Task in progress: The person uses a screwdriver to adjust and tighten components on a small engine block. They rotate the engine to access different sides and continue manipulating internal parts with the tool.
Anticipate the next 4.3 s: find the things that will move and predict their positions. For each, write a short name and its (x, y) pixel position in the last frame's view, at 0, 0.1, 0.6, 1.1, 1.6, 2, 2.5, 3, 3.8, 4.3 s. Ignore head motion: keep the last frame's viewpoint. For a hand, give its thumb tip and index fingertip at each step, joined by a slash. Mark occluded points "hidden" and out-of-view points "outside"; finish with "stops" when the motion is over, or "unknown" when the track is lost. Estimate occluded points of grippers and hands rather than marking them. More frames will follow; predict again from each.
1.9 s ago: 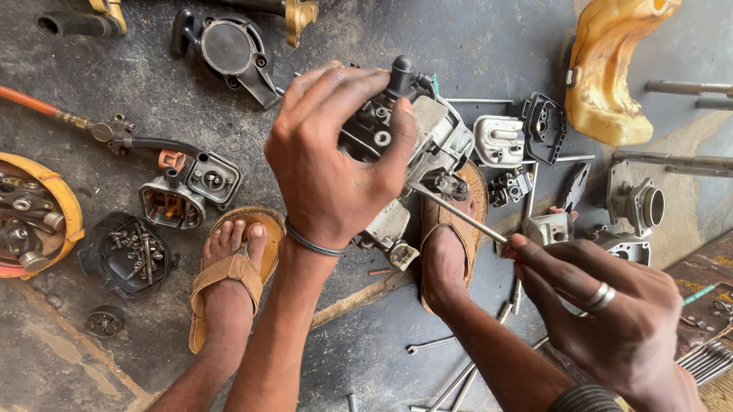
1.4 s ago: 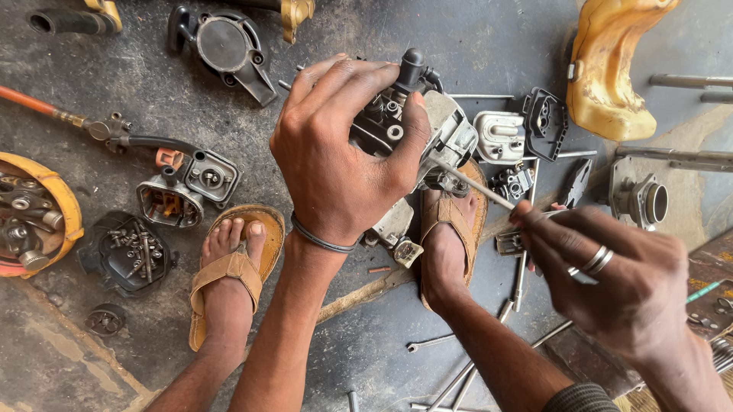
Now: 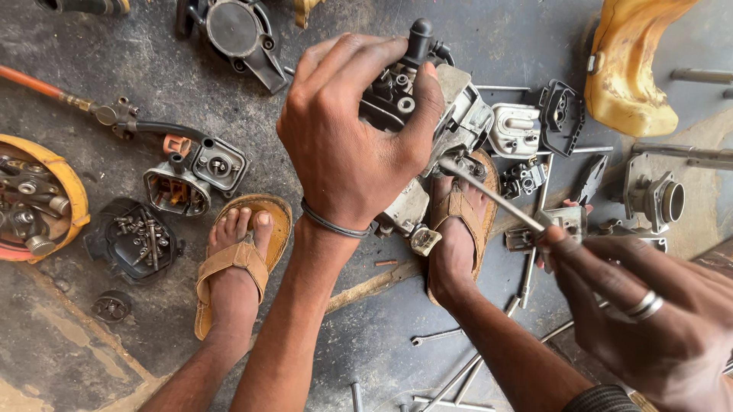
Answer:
red-handled screwdriver: (541, 230) (535, 227) (536, 229) (516, 229) (516, 230) (547, 240) (540, 221) (527, 231) (542, 233) (533, 228)
left hand: (424, 69)/(406, 46) (427, 67)/(406, 48) (430, 68)/(409, 52) (435, 66)/(414, 49) (441, 65)/(416, 49) (432, 63)/(407, 44) (436, 64)/(411, 49) (434, 69)/(416, 49) (424, 59)/(402, 47) (420, 60)/(396, 48)
right hand: (548, 248)/(552, 222) (549, 253)/(547, 226) (548, 255)/(543, 225) (539, 245)/(514, 220) (542, 244)/(515, 225) (560, 273)/(558, 224) (551, 239)/(545, 205) (545, 245)/(539, 223) (565, 252)/(552, 226) (546, 252)/(542, 221)

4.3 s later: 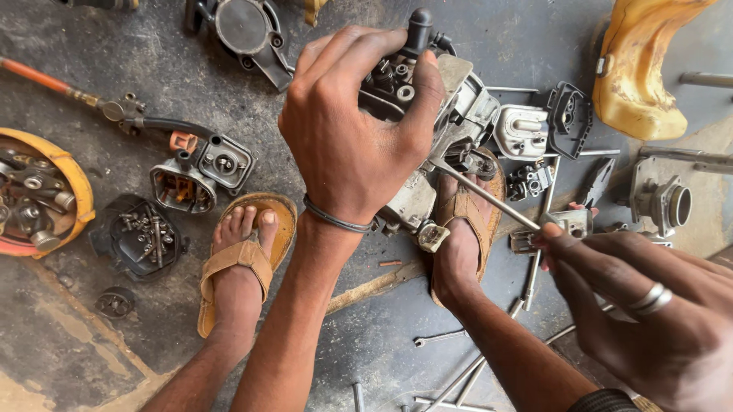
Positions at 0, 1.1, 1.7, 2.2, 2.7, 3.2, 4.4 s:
red-handled screwdriver: (538, 229) (540, 218) (556, 195) (589, 218) (542, 237) (541, 235) (558, 206)
left hand: (427, 57)/(403, 45) (431, 69)/(411, 52) (437, 68)/(415, 45) (438, 64)/(413, 48) (432, 72)/(411, 49) (430, 67)/(409, 47) (434, 73)/(414, 54)
right hand: (551, 253)/(548, 222) (555, 240)/(549, 209) (567, 244)/(553, 200) (596, 247)/(597, 202) (559, 269)/(551, 225) (557, 263)/(554, 224) (565, 235)/(557, 199)

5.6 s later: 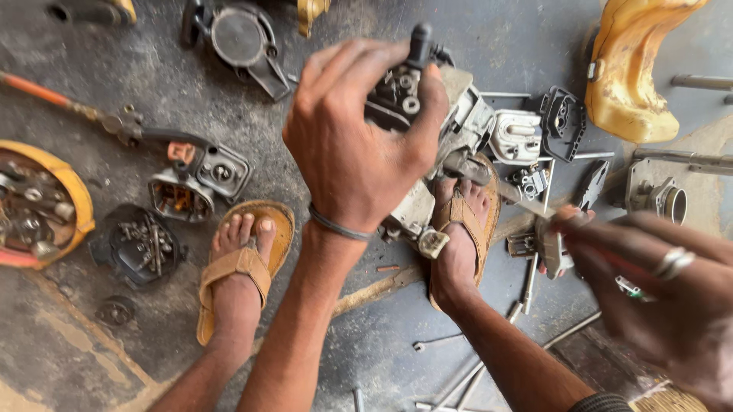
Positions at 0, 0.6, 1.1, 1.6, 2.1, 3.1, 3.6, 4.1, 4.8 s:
red-handled screwdriver: (553, 219) (554, 223) (534, 225) (539, 230) (557, 229) (567, 228) (548, 224) (530, 225) (535, 241)
left hand: (432, 68)/(410, 49) (424, 71)/(400, 53) (438, 75)/(416, 57) (442, 81)/(418, 57) (451, 76)/(420, 60) (450, 80)/(424, 59) (447, 78)/(421, 61) (434, 69)/(409, 58) (432, 70)/(410, 54)
right hand: (574, 241)/(567, 207) (568, 249)/(563, 208) (542, 248)/(536, 213) (568, 277)/(549, 236) (576, 272)/(568, 231) (586, 268)/(572, 223) (567, 271)/(552, 224) (551, 269)/(536, 212) (543, 281)/(529, 231)

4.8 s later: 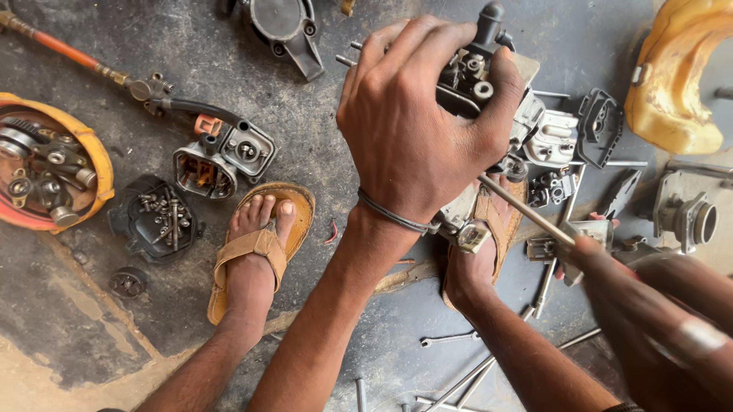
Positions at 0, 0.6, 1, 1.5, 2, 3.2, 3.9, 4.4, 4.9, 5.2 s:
small metal engine block: (479, 124) (470, 121) (472, 125) (471, 126) (470, 133) (471, 145) (470, 142) (465, 116) (464, 121) (464, 137)
red-handled screwdriver: (576, 246) (592, 263) (593, 244) (595, 216) (614, 203) (574, 234) (590, 198) (530, 184) (538, 190) (542, 193)
left hand: (502, 56)/(477, 39) (494, 50)/(465, 40) (490, 54)/(468, 36) (489, 54)/(463, 33) (487, 61)/(465, 37) (487, 63)/(468, 33) (486, 67)/(468, 38) (466, 54)/(445, 30) (461, 81)/(448, 49) (462, 82)/(447, 56)
right hand: (580, 288)/(572, 236) (598, 294)/(591, 252) (595, 282)/(589, 244) (604, 242)/(604, 202) (624, 227)/(628, 185) (599, 264)/(579, 231) (592, 247)/(581, 207) (598, 219)/(592, 170) (614, 188)/(613, 136) (595, 193)/(593, 143)

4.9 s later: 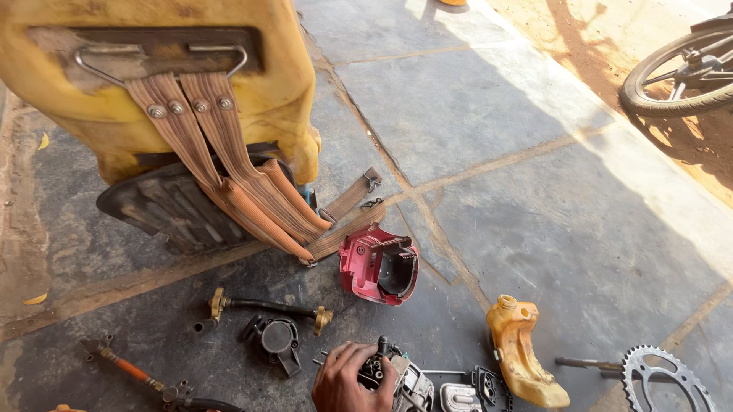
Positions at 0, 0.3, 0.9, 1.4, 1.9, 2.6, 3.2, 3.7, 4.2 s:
small metal engine block: (389, 385) (390, 395) (388, 400) (389, 403) (389, 391) (389, 381) stops
left hand: (382, 361)/(373, 344) (381, 362)/(373, 348) (384, 358)/(374, 345) (385, 354)/(375, 343) (382, 348)/(373, 335) (382, 340)/(373, 329) (372, 331)/(375, 333) (371, 339)/(380, 332) (355, 344)/(373, 337)
right hand: outside/(471, 384) outside/(464, 390) outside outside outside outside outside outside outside

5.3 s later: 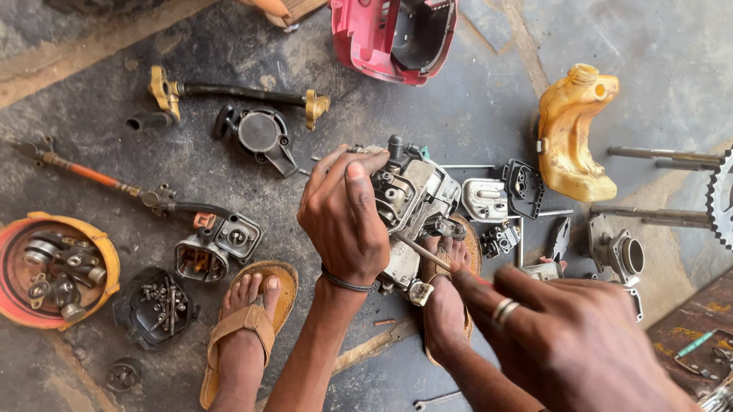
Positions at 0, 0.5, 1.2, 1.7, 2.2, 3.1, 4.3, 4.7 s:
small metal engine block: (403, 214) (407, 211) (401, 231) (409, 233) (407, 201) (378, 193) (364, 207) (372, 205)
red-handled screwdriver: (458, 276) (498, 263) (540, 249) (498, 193) (488, 199) (489, 218) (476, 291) (467, 285)
left hand: (349, 172)/(382, 157) (448, 167)/(443, 153) (390, 192)/(366, 171) (432, 226)/(376, 182) (446, 210)/(381, 158) (398, 198)/(331, 191) (362, 185)/(324, 172) (376, 187)/(339, 183)
right hand: (477, 326)/(453, 274) (525, 388)/(530, 373) (542, 274)/(551, 257) (514, 200)/(501, 206) (509, 208)/(498, 231) (502, 242)/(491, 214) (490, 318)/(478, 281) (487, 316)/(465, 273)

